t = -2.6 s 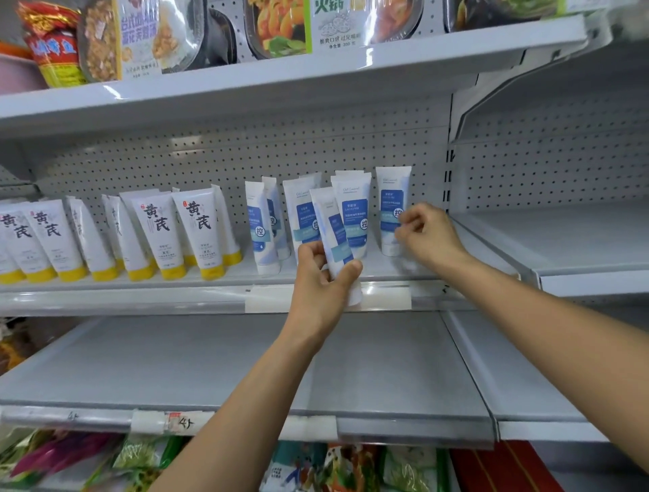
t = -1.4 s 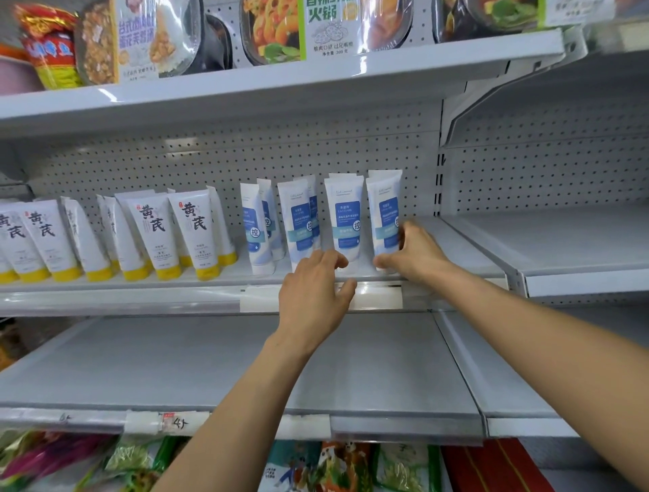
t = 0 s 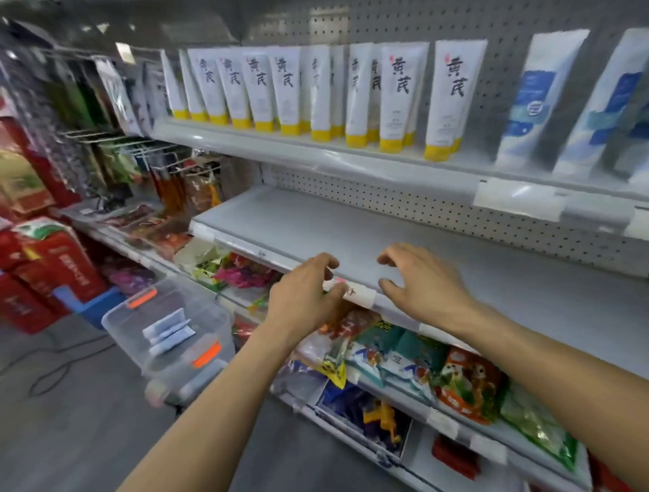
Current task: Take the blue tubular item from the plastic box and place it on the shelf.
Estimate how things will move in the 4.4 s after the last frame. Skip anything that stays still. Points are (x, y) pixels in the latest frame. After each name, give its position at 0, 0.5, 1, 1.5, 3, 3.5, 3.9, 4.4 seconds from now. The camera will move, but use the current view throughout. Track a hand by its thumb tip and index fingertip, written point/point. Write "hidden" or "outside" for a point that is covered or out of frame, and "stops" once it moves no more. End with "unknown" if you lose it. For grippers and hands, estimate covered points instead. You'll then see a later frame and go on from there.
white and blue tube: (172, 341) (172, 341) (172, 341) (172, 341) (201, 282) (363, 261) outside outside
white and blue tube: (163, 324) (163, 324) (163, 324) (173, 314) (173, 274) (320, 254) (582, 202) outside
left hand: (346, 281)/(339, 260) (161, 302)/(160, 297) (145, 309)/(143, 309) (158, 330)/(160, 329) (191, 286)/(194, 286) (325, 261)/(334, 271) (617, 235)/(597, 211) outside
right hand: (376, 273)/(376, 253) (187, 295)/(191, 291) (168, 311)/(166, 309) (166, 340)/(166, 343) (191, 309)/(208, 290) (359, 303)/(370, 276) (640, 280)/outside outside

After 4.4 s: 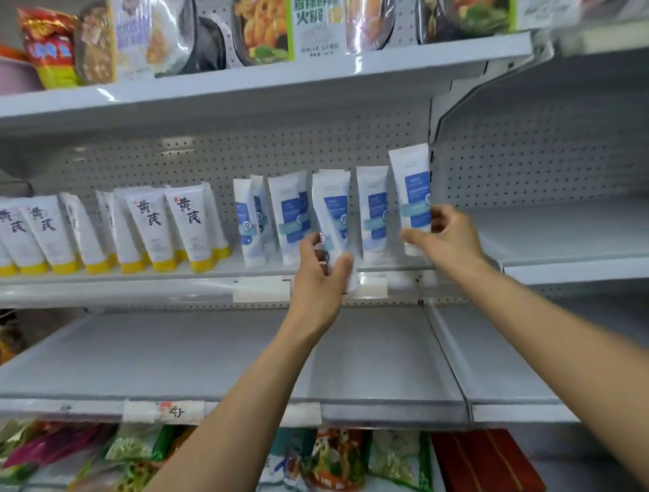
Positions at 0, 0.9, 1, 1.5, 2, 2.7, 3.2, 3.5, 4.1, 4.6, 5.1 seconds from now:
white and blue tube: (334, 225) (339, 229) (342, 228) (376, 218) (421, 197) (421, 212) stops
left hand: (349, 249)/(327, 227) (360, 246)/(334, 224) (363, 249)/(336, 224) (408, 265)/(369, 233) (382, 251)/(364, 234) (386, 255)/(375, 241) (343, 311)/(335, 290) (218, 371)/(211, 348) outside outside outside
right hand: (398, 230)/(415, 212) (404, 231)/(421, 219) (412, 222)/(430, 209) (364, 259)/(379, 245) (408, 220)/(406, 206) (414, 238)/(414, 221) (392, 299)/(385, 276) (241, 355)/(234, 333) outside outside outside

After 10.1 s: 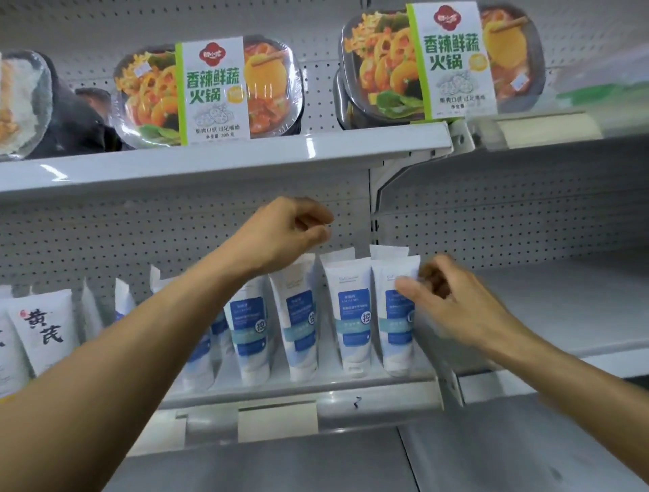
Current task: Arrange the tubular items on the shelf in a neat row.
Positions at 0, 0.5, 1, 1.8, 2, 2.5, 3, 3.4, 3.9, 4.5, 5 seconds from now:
white and blue tube: (338, 256) (344, 256) (346, 254) (341, 248) (345, 233) (345, 233) (345, 233) (345, 233) (345, 233) (319, 255) (321, 256)
left hand: (330, 227)/(336, 217) (353, 263)/(341, 261) (348, 264)/(350, 262) (351, 242)/(356, 241) (366, 223)/(359, 234) (358, 288)/(354, 278) (358, 286)/(356, 277) (356, 286)/(355, 278) (315, 210)/(323, 209) (306, 274)/(308, 268) (308, 272)/(308, 269)
right hand: (396, 283)/(412, 279) (374, 262)/(391, 268) (376, 262)/(375, 263) (378, 252)/(374, 244) (381, 225)/(379, 228) (389, 291)/(394, 286) (388, 289)/(395, 285) (391, 291)/(397, 284) (368, 235)/(367, 238) (326, 271)/(327, 270) (327, 270)/(323, 272)

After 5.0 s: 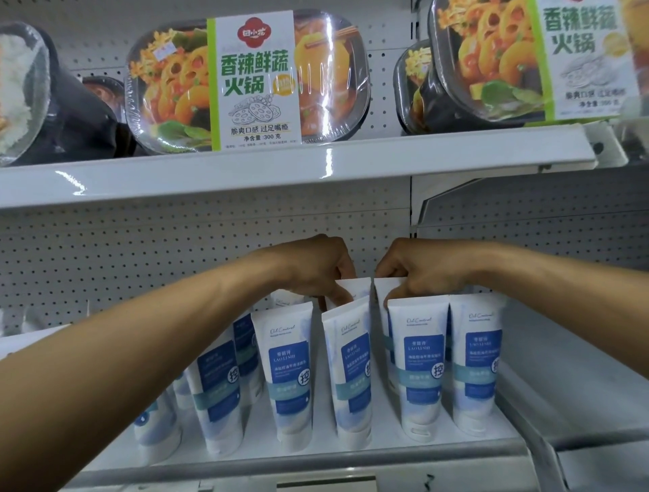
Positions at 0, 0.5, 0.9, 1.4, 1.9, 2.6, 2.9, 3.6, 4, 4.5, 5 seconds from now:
white and blue tube: (356, 291) (357, 290) (359, 291) (360, 289) (360, 289) (360, 289) (360, 289) (341, 293) (341, 292) (335, 292) (328, 292)
white and blue tube: (287, 297) (287, 297) (287, 297) (287, 297) (287, 297) (287, 297) (287, 297) (308, 296) (306, 295) (296, 297) (296, 297)
left hand: (357, 302)/(354, 296) (358, 306)/(358, 301) (359, 304)/(360, 296) (372, 349)/(340, 324) (364, 336)/(350, 322) (362, 295)/(361, 292) (275, 282)/(303, 264) (310, 306)/(311, 298) (309, 306)/(310, 299) (308, 268)/(293, 283) (303, 344)/(300, 334)
right hand: (380, 301)/(373, 301) (381, 307)/(375, 306) (378, 300)/(374, 297) (404, 351)/(407, 332) (407, 347)/(415, 333) (386, 321)/(391, 313) (353, 272)/(348, 264) (331, 306)/(338, 307) (330, 308)/(337, 309) (318, 293)/(327, 298) (333, 349)/(342, 338)

